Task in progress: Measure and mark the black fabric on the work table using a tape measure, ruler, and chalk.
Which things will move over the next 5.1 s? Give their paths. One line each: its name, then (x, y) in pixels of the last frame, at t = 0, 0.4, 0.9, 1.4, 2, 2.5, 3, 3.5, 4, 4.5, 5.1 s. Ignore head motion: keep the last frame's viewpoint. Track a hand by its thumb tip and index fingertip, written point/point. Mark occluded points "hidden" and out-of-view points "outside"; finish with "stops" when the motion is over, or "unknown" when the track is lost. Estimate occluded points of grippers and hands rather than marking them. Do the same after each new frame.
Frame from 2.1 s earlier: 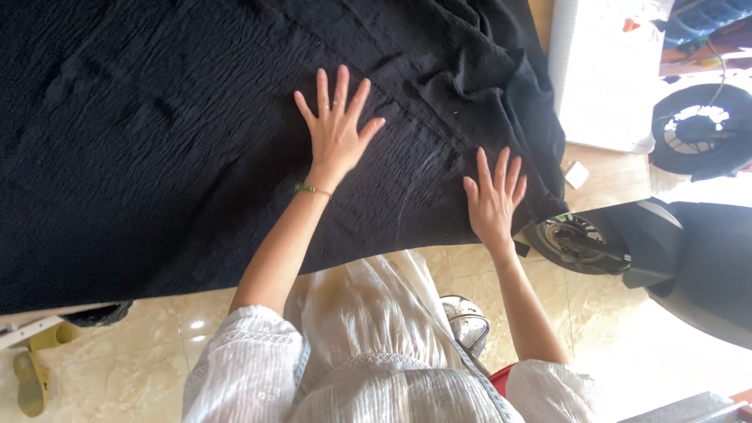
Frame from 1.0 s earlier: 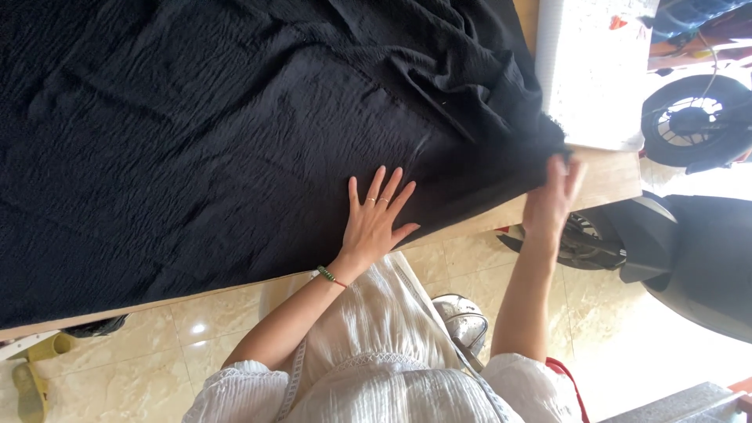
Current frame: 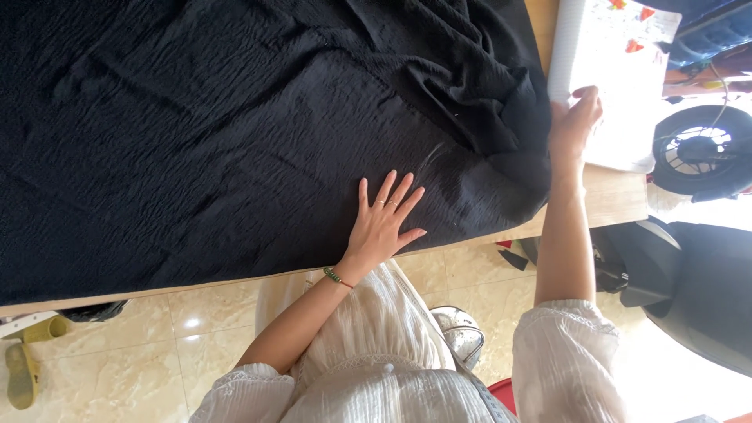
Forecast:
black fabric: (276, 129) (270, 134) (256, 135) (266, 129) (270, 137) (219, 128) (105, 132) (77, 95) (61, 73) (68, 93) (148, 90)
left hand: (426, 231)/(426, 189) (426, 232)/(425, 191) (419, 230)/(409, 189) (412, 226)/(404, 186) (459, 221)/(461, 182) (256, 192)/(214, 166) (33, 241)/outside outside outside outside outside
right hand: (559, 107)/(579, 97) (516, 120)/(531, 105) (452, 197)/(471, 172) (519, 164)/(543, 151) (499, 168)/(524, 146) (440, 187)/(460, 157) (260, 117)/(269, 83) outside outside (115, 24)/outside (367, 68)/(383, 50)

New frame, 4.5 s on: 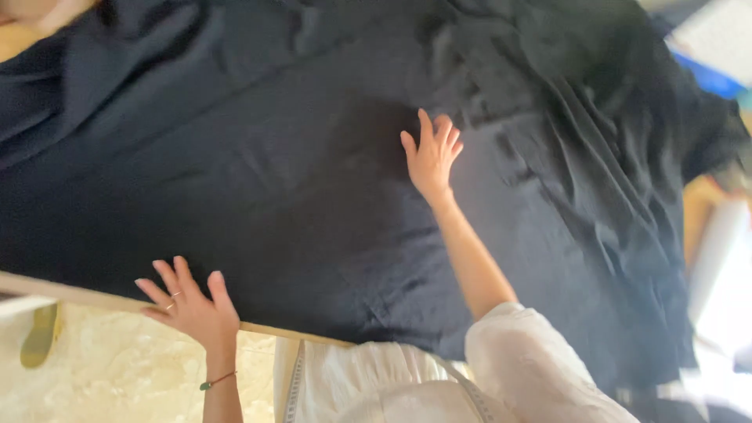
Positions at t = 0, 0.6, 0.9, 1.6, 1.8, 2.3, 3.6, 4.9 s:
black fabric: (364, 170) (431, 193) (424, 187) (464, 201) (455, 198) (451, 198) (483, 165) (455, 208)
left hand: (213, 270)/(177, 257) (244, 275)/(207, 260) (460, 306)/(469, 282) (532, 363)/(551, 330) (533, 366)/(553, 331) (540, 344)/(553, 313) (455, 57)/(448, 21) (482, 317)/(493, 282)
right hand: (408, 128)/(424, 109) (570, 220)/(585, 210) (616, 228)/(611, 219) (585, 201)/(585, 191) (576, 182)/(568, 175) (586, 241)/(604, 232) (620, 304)/(637, 295) (611, 323)/(632, 308)

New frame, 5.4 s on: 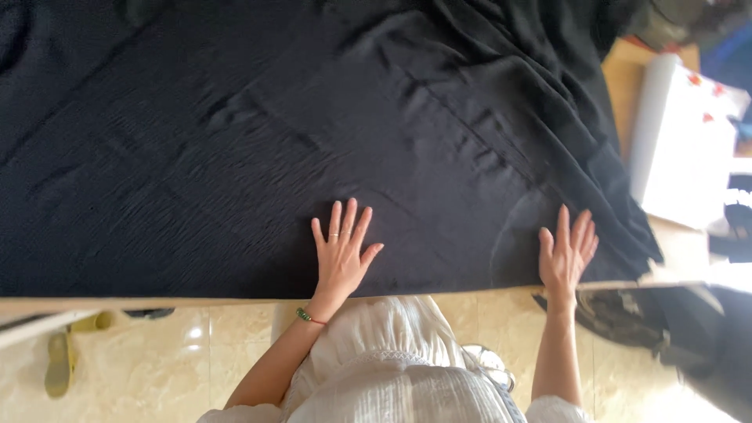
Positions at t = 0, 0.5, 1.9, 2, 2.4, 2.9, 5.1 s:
left hand: (380, 244)/(368, 209) (191, 249)/(147, 240) (298, 251)/(289, 212) (302, 251)/(293, 213) (344, 258)/(333, 218) (414, 277)/(406, 238) (163, 206)/(150, 178)
right hand: (544, 232)/(564, 209) (550, 232)/(570, 212) (432, 238)/(451, 215) (441, 250)/(459, 228) (465, 262)/(480, 239) (513, 254)/(525, 231) unknown

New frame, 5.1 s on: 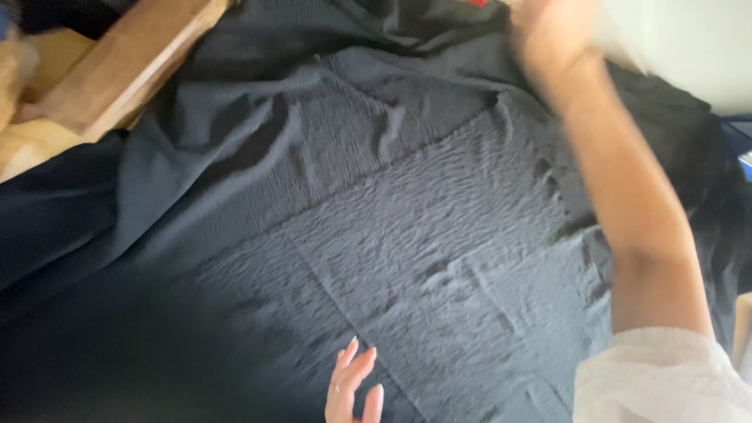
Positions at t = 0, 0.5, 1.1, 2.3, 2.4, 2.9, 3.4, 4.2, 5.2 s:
long clear ruler with red edge: hidden outside (553, 407) (568, 258) (569, 259) (568, 260) (567, 266) (569, 267) (568, 257)
left hand: (383, 391)/(375, 355) outside/(428, 418) (472, 327)/(476, 329) (611, 349)/(618, 320) stops

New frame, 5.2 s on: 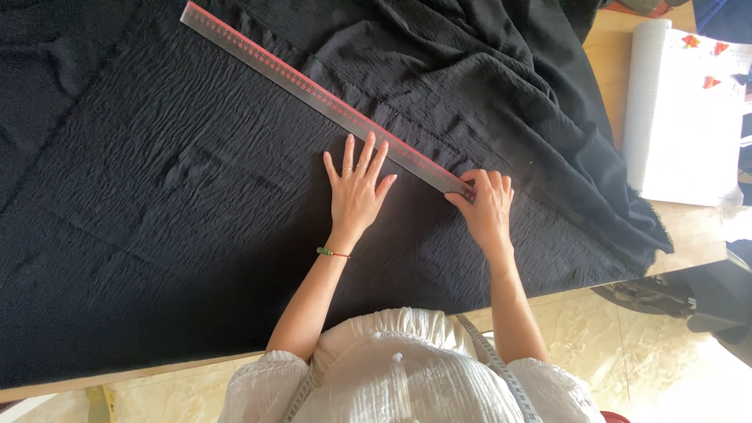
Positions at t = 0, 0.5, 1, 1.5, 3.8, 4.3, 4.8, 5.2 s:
black fabric: (300, 170) (300, 170) (300, 170) (299, 177) (299, 178) (303, 175) (276, 188) (293, 182)
long clear ruler with red edge: (330, 103) (408, 72) (542, 75) (544, 86) stops
left hand: (395, 176)/(388, 143) (346, 182)/(330, 153) (158, 295)/(138, 284) unknown
right hand: (448, 195)/(464, 182) (520, 159)/(517, 168) (584, 147)/(604, 146) (558, 222)/(568, 217) (587, 251)/(592, 248) (556, 251)/(575, 241) (558, 236)/(574, 228) (553, 239)/(569, 229)

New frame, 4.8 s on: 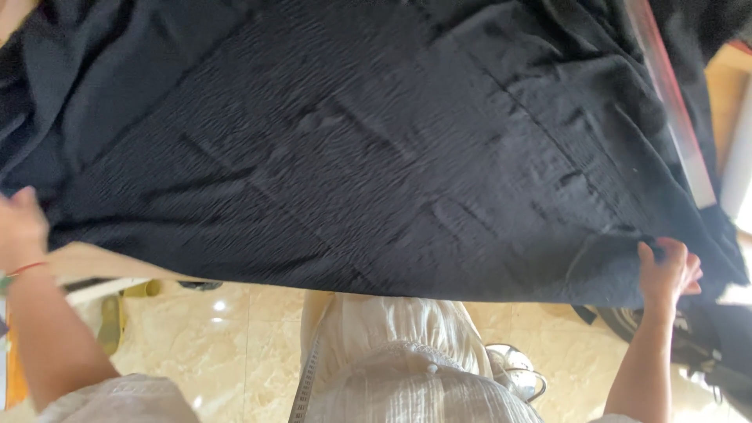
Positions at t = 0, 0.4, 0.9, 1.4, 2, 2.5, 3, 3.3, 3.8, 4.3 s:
black fabric: (370, 141) (369, 145) (362, 151) (355, 154) (358, 146) (377, 136) (405, 119) (426, 118) (425, 113) (398, 123)
left hand: (29, 181)/(15, 195) (53, 263)/(53, 267) (60, 245)/(47, 222) outside (68, 214)/(47, 213) (141, 153)/(123, 132) outside outside (437, 45)/(436, 2) (484, 263)/(491, 213)
right hand: (643, 244)/(661, 240) (642, 244)/(663, 237) (643, 243)/(662, 239) (642, 240)/(659, 236) (646, 240)/(663, 235) (644, 233)/(663, 229) (566, 223)/(596, 206) (556, 215)/(589, 200) (585, 238)/(621, 224) (641, 251)/(670, 237)

